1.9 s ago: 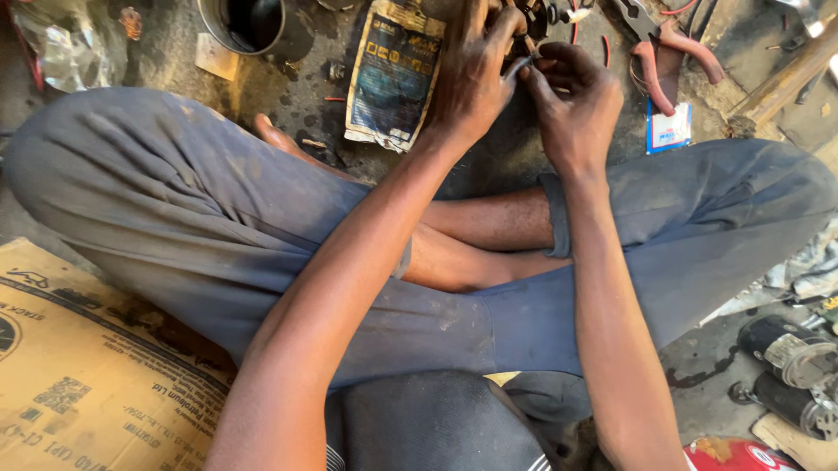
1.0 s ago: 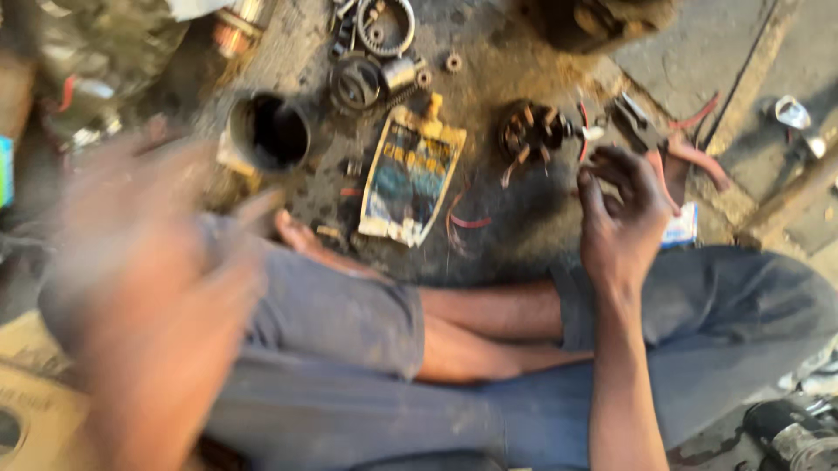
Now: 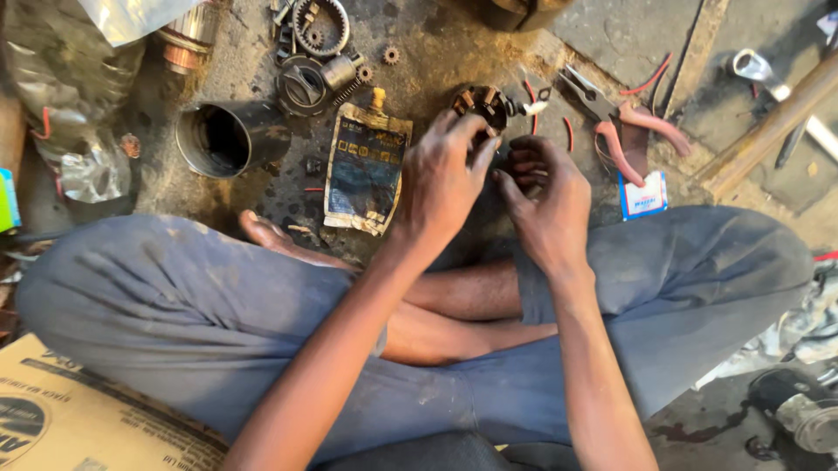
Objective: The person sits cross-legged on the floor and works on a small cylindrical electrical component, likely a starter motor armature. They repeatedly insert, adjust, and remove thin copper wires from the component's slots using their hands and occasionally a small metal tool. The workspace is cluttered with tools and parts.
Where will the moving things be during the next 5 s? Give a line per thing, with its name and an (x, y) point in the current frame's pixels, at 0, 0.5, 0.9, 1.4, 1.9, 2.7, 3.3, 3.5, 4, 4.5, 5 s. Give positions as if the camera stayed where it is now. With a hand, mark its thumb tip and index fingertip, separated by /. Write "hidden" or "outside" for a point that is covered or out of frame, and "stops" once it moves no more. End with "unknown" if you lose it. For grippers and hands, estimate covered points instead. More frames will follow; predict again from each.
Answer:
round starter brush holder with copper leads: (481, 110) (501, 120) (510, 113) (513, 107) (515, 102) (520, 98) (521, 95) (522, 97) (523, 100) stops
left hand: (492, 145)/(480, 133) (495, 134)/(481, 123) (498, 124)/(491, 117) (503, 116)/(497, 113) (510, 111)/(502, 103) (510, 105)/(503, 96) (510, 101)/(502, 89) (510, 108)/(499, 104) stops
right hand: (501, 174)/(515, 150) (510, 162)/(515, 148) (516, 156)/(521, 143) (518, 155)/(525, 138) (534, 139)/(526, 142) (539, 113)/(524, 129) (521, 132)/(527, 123) (532, 138)/(529, 128) (536, 133)/(522, 129) (531, 117)/(525, 123) (538, 118)/(525, 122)

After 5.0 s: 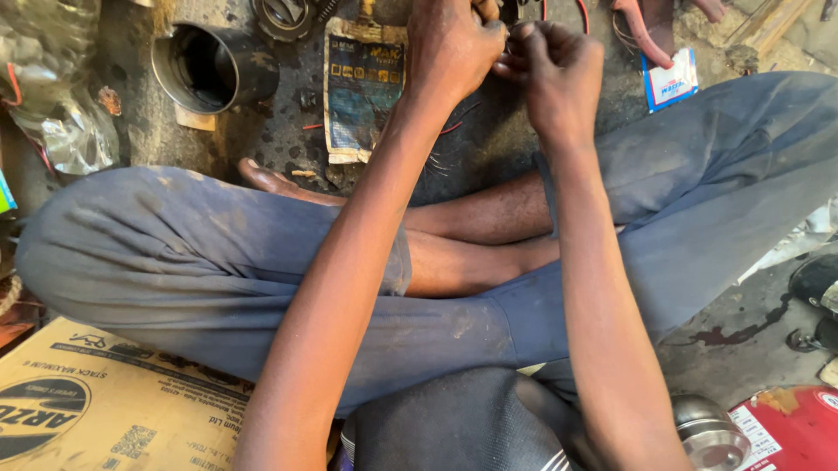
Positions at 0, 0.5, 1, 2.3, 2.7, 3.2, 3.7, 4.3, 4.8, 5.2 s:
round starter brush holder with copper leads: (508, 7) (509, 10) (507, 7) (486, 13) (485, 16) (476, 12) (476, 12) (483, 14) stops
left hand: (495, 22)/(483, 20) (496, 23)/(484, 22) (498, 21)/(483, 18) (474, 59)/(462, 21) (467, 87)/(455, 7) (178, 193)/(123, 178) (483, 122)/(490, 83) (484, 42)/(477, 51) (490, 42)/(485, 48) (497, 43)/(494, 32)
right hand: (525, 24)/(512, 33) (525, 29)/(512, 35) (526, 37)/(520, 37) (519, 70)/(519, 52) (574, 74)/(577, 49) (541, 80)/(549, 24) (544, 34)/(541, 7) (514, 50)/(507, 14) (512, 54)/(502, 19) (516, 63)/(504, 21)

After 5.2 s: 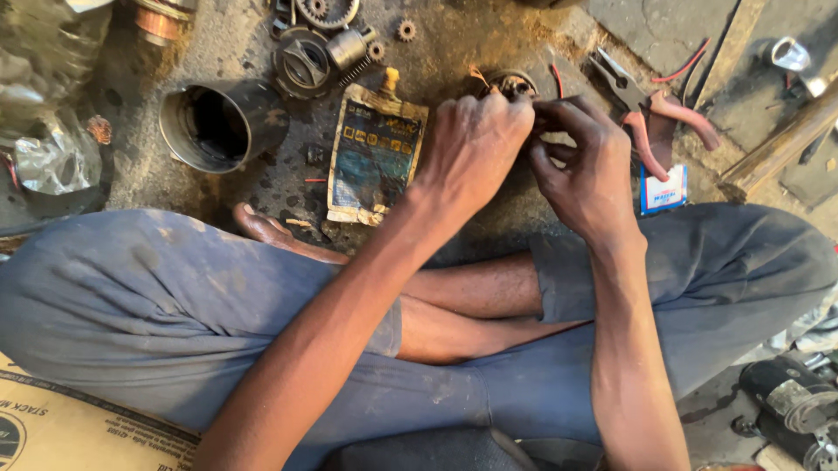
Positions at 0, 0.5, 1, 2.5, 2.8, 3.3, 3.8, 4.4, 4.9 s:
left hand: (519, 121)/(517, 110) (505, 127)/(514, 120) (493, 111)/(499, 101) (501, 115)/(500, 88) (505, 116)/(494, 87) (132, 254)/outside (429, 334)/(393, 279) (427, 167)/(411, 149) (440, 165)/(432, 141)
right hand: (535, 146)/(530, 107) (534, 139)/(525, 111) (525, 131)/(520, 106) (637, 111)/(631, 91) (766, 197)/(776, 178) (660, 293)/(804, 290) (467, 219)/(454, 187) (478, 149)/(470, 138) (472, 168)/(477, 150)

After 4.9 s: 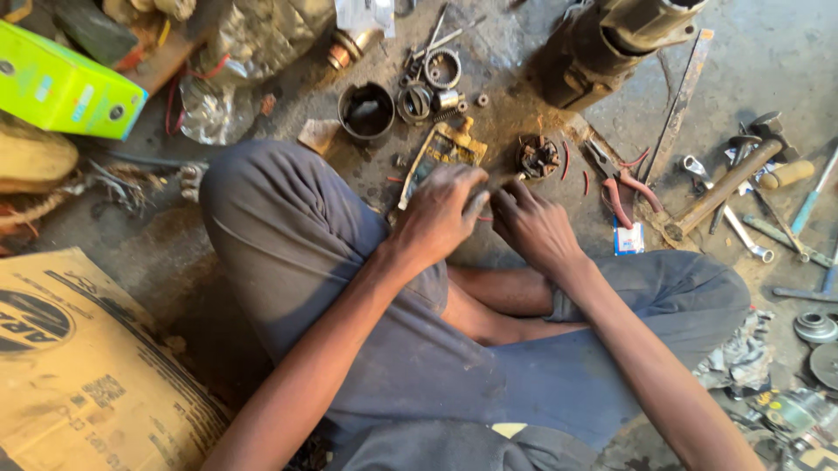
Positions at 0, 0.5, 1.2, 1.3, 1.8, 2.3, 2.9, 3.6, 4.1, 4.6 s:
thin copper wire strand: hidden (502, 215) (484, 225) (481, 226) (472, 231) (517, 269) (521, 280) (527, 296) (534, 314) hidden
left hand: (484, 197)/(480, 181) (497, 227)/(498, 241) (494, 251)/(486, 263) (484, 253)/(471, 265) (468, 254)/(469, 251) (509, 285)/(497, 271) (512, 256)/(501, 296) (516, 299)/(513, 289) (519, 306)/(521, 297) (510, 308)/(509, 300)
right hand: (495, 217)/(501, 203) (546, 252)/(544, 234) (510, 266)/(506, 264) (517, 275)/(519, 253) (489, 259)/(482, 253) (536, 292)/(536, 277) (554, 304)/(556, 283) (553, 277)/(533, 288) (543, 312)/(535, 333) (552, 325)/(545, 347)

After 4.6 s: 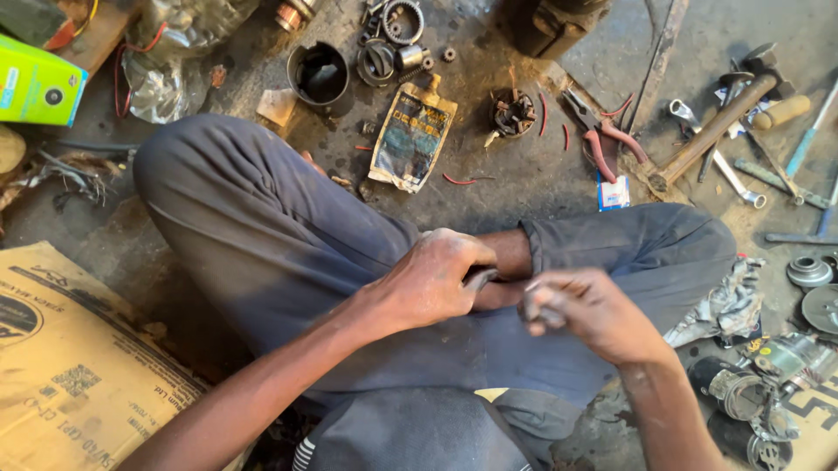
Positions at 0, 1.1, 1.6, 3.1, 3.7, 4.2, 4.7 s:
thin copper wire strand: hidden (509, 290) (513, 284) hidden hidden (504, 310) (499, 301)
left hand: (485, 277)/(484, 269) (499, 309)/(502, 299) (493, 302)/(496, 292) (500, 299)/(502, 293) (499, 308)/(501, 304) (494, 300)/(495, 297) (509, 324)/(498, 316)
right hand: (529, 292)/(523, 314) (528, 276)/(510, 283) (570, 279)/(542, 284) (540, 319)/(535, 335) (545, 323)/(536, 333) (516, 336)/(514, 343) (532, 307)/(525, 308)

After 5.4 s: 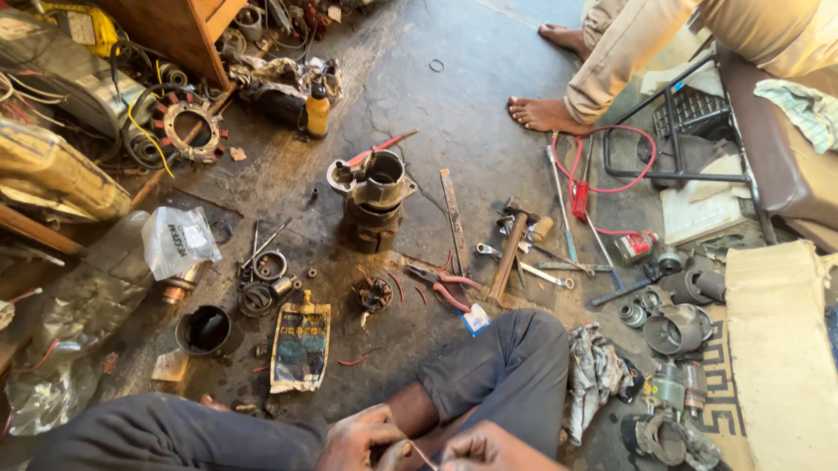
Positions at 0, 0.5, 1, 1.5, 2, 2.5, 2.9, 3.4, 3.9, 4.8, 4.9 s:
thin copper wire strand: (423, 455) (412, 443) (402, 432) (399, 395) (370, 354) (379, 367) (386, 378) (395, 392) hidden hidden hidden
left hand: (402, 447)/(398, 445) (394, 433)/(389, 432) (388, 425)/(386, 417) (389, 413)/(391, 402) (368, 376)/(363, 366) (378, 393)/(376, 393) (379, 385)/(372, 373) (383, 396)/(382, 406) (387, 348)/(377, 352) (371, 325)/(377, 316) (372, 326)/(376, 319)
right hand: (447, 462)/outside (431, 444)/(436, 460) (425, 447)/(419, 446) (410, 375)/(399, 383) (433, 366)/(431, 373) (402, 402)/(403, 397) (416, 391)/(408, 364) (431, 400)/(414, 372) (444, 330)/(436, 331) (384, 304)/(376, 296) (385, 305)/(375, 298)

